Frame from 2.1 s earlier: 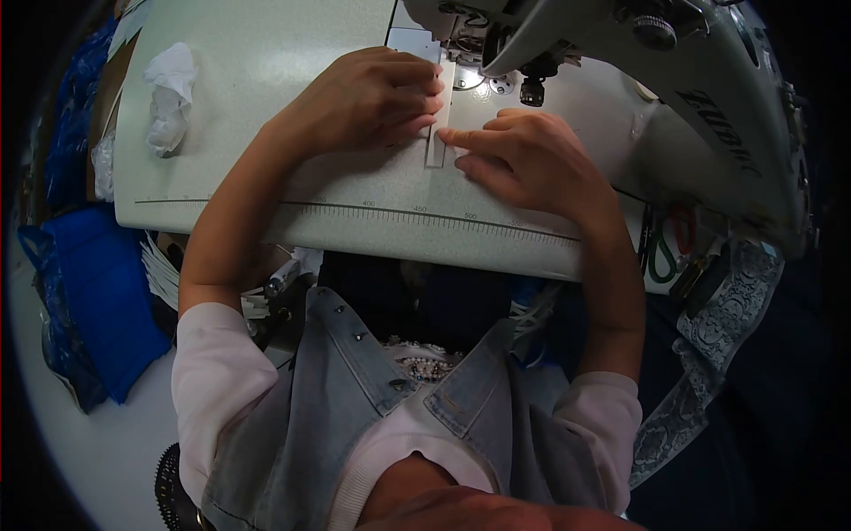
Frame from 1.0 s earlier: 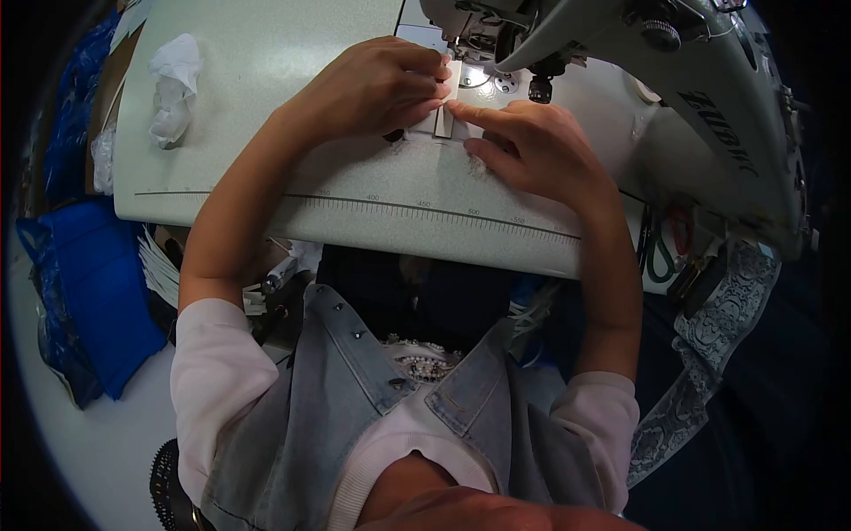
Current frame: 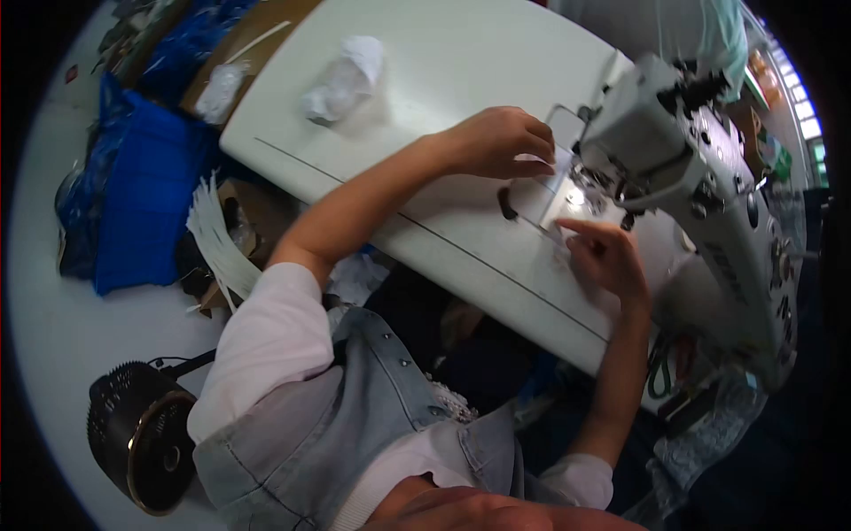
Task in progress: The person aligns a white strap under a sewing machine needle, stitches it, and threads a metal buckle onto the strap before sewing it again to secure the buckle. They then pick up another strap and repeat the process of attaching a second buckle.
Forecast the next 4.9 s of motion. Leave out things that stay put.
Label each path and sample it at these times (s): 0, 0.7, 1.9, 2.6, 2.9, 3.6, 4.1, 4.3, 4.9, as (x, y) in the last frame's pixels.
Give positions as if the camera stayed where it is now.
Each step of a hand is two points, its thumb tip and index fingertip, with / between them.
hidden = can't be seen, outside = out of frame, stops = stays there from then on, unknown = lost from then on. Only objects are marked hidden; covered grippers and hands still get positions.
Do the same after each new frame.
white strap: (558, 202) (562, 202) (562, 202) (566, 192) (571, 194) (571, 189) (554, 207) (560, 202) (569, 183)
small metal buckle: hidden hidden hidden (569, 227) (569, 220) (562, 215) (573, 181) (574, 186) (568, 189)
crumpled white tissue: (346, 80) (356, 59) (333, 70) stops
left hand: (542, 171)/(544, 164) (342, 62)/(341, 59) (487, 178)/(508, 163) (542, 229)/(563, 212) (550, 215)/(568, 208) (551, 212)/(570, 206) (563, 191)/(562, 179) stops
right hand: (573, 247)/(563, 226) (587, 215)/(588, 217) (581, 232)/(588, 230) (576, 226)/(578, 225) (579, 219)/(575, 226) (564, 219)/(567, 214) (568, 194)/(579, 190) (559, 217)/(567, 220) (573, 198)/(580, 212)

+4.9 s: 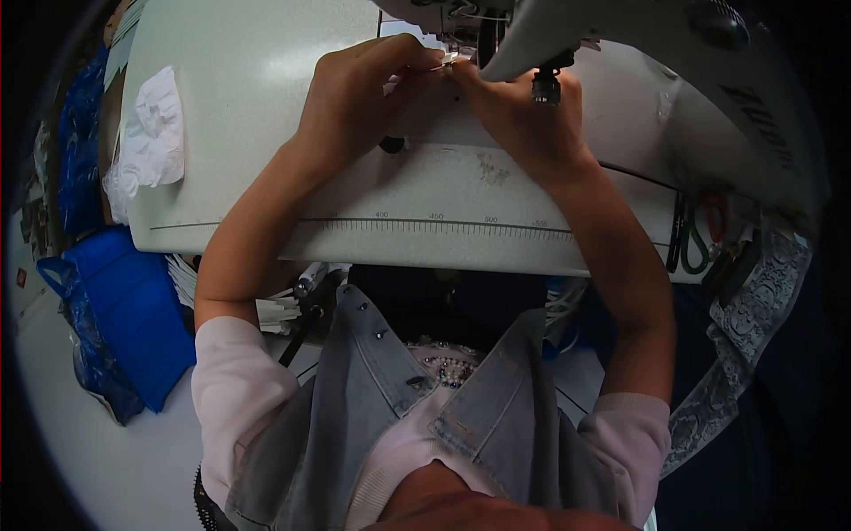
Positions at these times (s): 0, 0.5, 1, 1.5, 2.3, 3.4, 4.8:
small metal buckle: (448, 68) (454, 88) (455, 85) (457, 83) (441, 92) (456, 86) (459, 71)
left hand: (437, 72)/(435, 59) (439, 92)/(440, 75) (438, 92)/(441, 77) (442, 90)/(445, 77) (424, 94)/(429, 78) (444, 97)/(454, 76) (440, 69)/(441, 58)
right hand: (465, 75)/(489, 86) (472, 117)/(491, 127) (483, 120)/(486, 123) (490, 120)/(492, 110) (477, 117)/(464, 96) (469, 146)/(455, 94) (473, 134)/(455, 80)

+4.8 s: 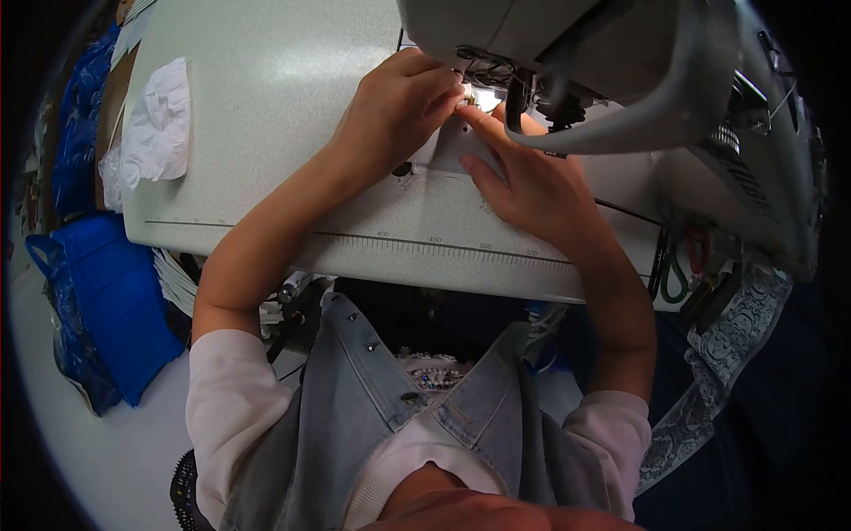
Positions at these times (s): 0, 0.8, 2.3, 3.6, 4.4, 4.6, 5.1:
white strap: (467, 93) (463, 96) (286, 79) (282, 75) (248, 108) (224, 157) (364, 231)
left hand: (450, 98)/(452, 88) (447, 89)/(449, 79) (420, 92)/(444, 85) (446, 94)/(454, 78) (428, 110)/(447, 91) (425, 116)/(452, 99) (448, 137)/(468, 113)
right hand: (475, 164)/(464, 111) (497, 137)/(501, 119) (471, 98)/(492, 90) (490, 93)/(490, 81) (505, 94)/(505, 88) (516, 122)/(521, 99) (508, 115)/(490, 83)

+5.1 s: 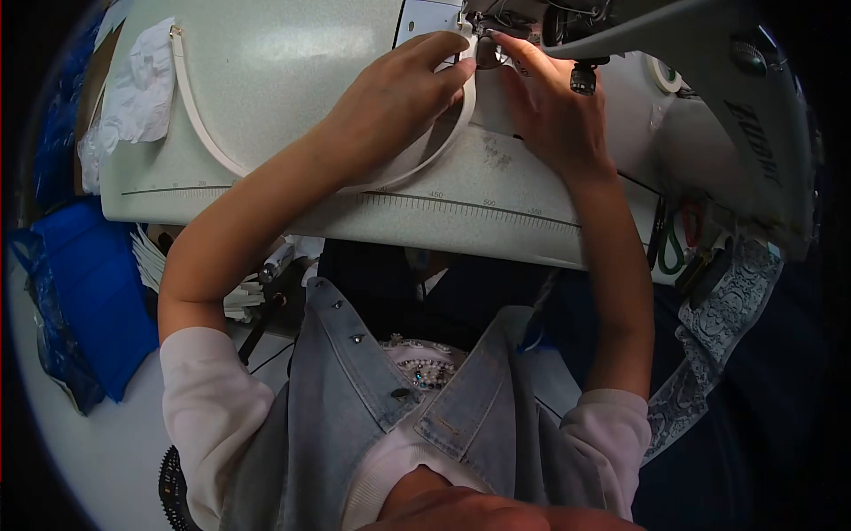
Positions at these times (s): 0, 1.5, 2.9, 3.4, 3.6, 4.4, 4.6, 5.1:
white strap: (359, 187) (236, 176) (239, 177) (329, 206) (351, 225) (446, 199) (448, 160) (463, 56)
left hand: (453, 90)/(475, 67) (464, 94)/(492, 68) (453, 88)/(486, 66) (449, 89)/(479, 67) (440, 127)/(475, 99) (398, 91)/(428, 93) outside outside
right hand: (514, 73)/(498, 40) (807, 241)/(804, 227) (799, 239)/(800, 236) (795, 276)/(794, 276) (781, 275)/(779, 274) (490, 144)/(468, 112) (477, 140)/(455, 113) (476, 144)/(443, 113)

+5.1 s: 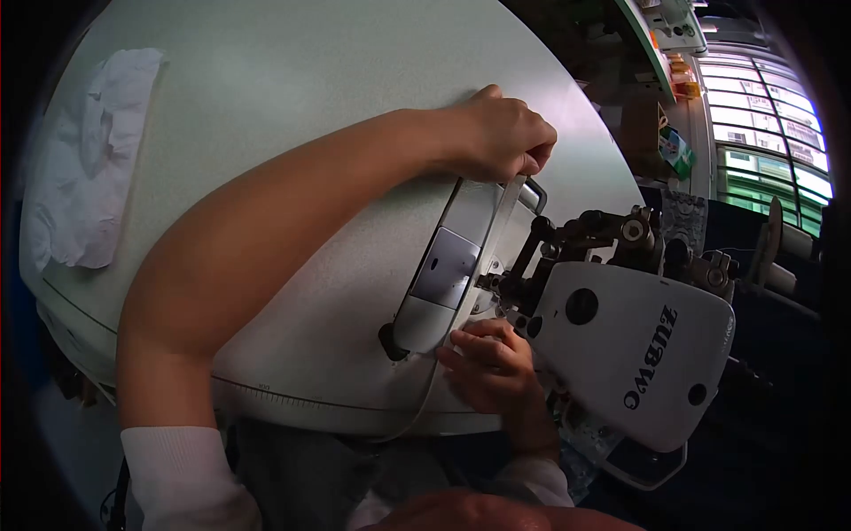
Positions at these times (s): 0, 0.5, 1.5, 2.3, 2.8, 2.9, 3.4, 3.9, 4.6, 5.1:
white strap: (468, 303) (466, 318) (463, 343) (441, 371) (436, 381) (436, 381) (436, 379) (434, 379) (436, 369) (433, 376)
small metal buckle: (527, 167) (546, 149) hidden hidden hidden hidden hidden hidden hidden hidden
left hand: (528, 170)/(519, 168) (553, 155)/(549, 153) (556, 181)/(553, 174) (425, 361)/(460, 346) (442, 347)/(470, 319) (443, 344)/(472, 314) (447, 327)/(472, 298) (449, 325)/(471, 295) (444, 323)/(466, 288) (447, 349)/(476, 307)
right hand: (452, 373)/(440, 356) (455, 382)/(443, 366) (452, 386)/(450, 362) (443, 413)/(439, 389) (445, 397)/(446, 362) (447, 395)/(447, 360) (452, 385)/(454, 344) (451, 383)/(454, 341) (457, 383)/(460, 340) (690, 365)/(694, 357)

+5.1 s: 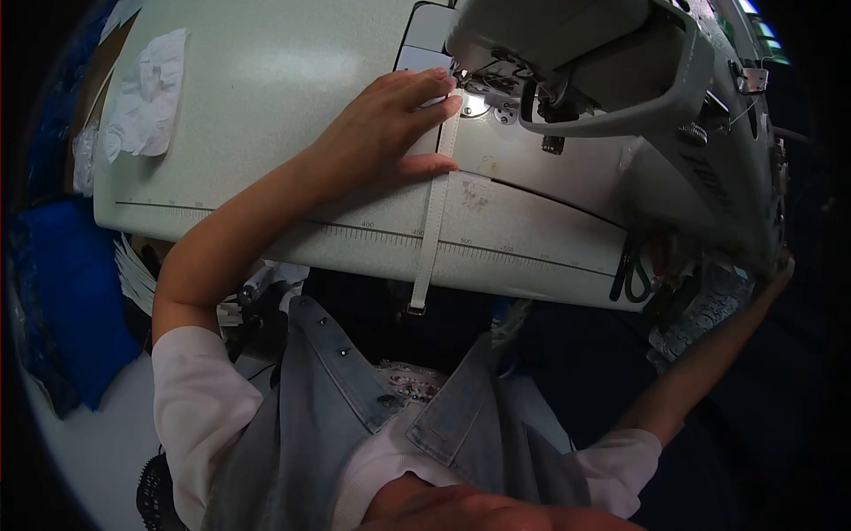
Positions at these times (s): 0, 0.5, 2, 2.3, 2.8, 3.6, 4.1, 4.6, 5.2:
white strap: (437, 192) (438, 199) (438, 185) (437, 171) (440, 163) (341, 190) (372, 288) (359, 314) (337, 333)
left hand: (449, 163)/(459, 106) (450, 160)/(462, 104) (452, 141)/(453, 92) (455, 123)/(445, 66) (464, 123)/(458, 62) (374, 276)/(341, 222) (361, 290)/(379, 232) (347, 340)/(361, 277) (123, 255)/(148, 282)
right hand: (785, 258)/(788, 250) (779, 259)/(772, 248) (753, 322)/(753, 317) (753, 324)/(753, 319) (678, 297)/(683, 307) (392, 327)/(373, 317) (411, 377)/(390, 377) (414, 390)/(389, 391) (459, 350)/(463, 344)

